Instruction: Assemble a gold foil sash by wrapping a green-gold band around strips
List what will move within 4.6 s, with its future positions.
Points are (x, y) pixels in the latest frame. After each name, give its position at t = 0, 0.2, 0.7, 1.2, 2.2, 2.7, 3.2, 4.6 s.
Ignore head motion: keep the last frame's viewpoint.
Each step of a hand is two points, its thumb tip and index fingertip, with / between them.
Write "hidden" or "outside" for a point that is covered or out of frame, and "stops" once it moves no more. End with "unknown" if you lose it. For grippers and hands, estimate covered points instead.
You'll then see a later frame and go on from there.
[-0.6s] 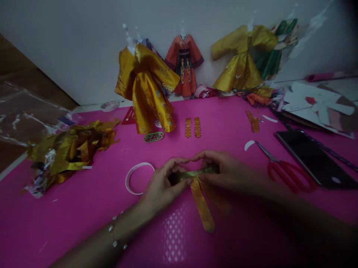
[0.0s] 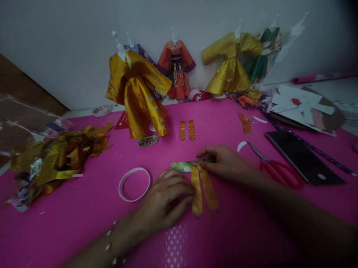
green-gold sash band with two gold strips: (196, 175) (196, 175) (196, 175) (192, 187) (191, 194) (191, 195) (193, 189) (200, 189)
left hand: (189, 198)/(198, 199) (190, 201)/(201, 202) (192, 205)/(202, 205) (182, 185)/(185, 165) (190, 191)/(183, 197) (190, 192)/(184, 197) (187, 189)/(184, 191) (185, 185)/(186, 180)
right hand: (203, 163)/(197, 159) (205, 158)/(197, 157) (203, 165)/(194, 159) (196, 179)/(186, 172) (193, 188)/(188, 179) (192, 189)/(186, 180) (196, 182)/(189, 175) (195, 182)/(200, 186)

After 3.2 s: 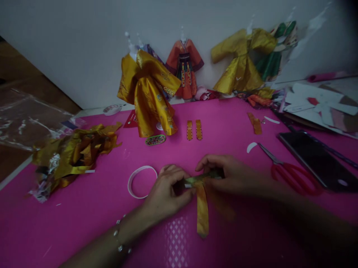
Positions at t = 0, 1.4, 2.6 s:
green-gold sash band with two gold strips: (201, 188) (208, 189) (202, 180)
left hand: (195, 188)/(192, 190) (193, 184)/(194, 180) (189, 184)/(187, 191)
right hand: (204, 181)/(197, 174) (203, 182)/(209, 186) (210, 156)/(208, 154)

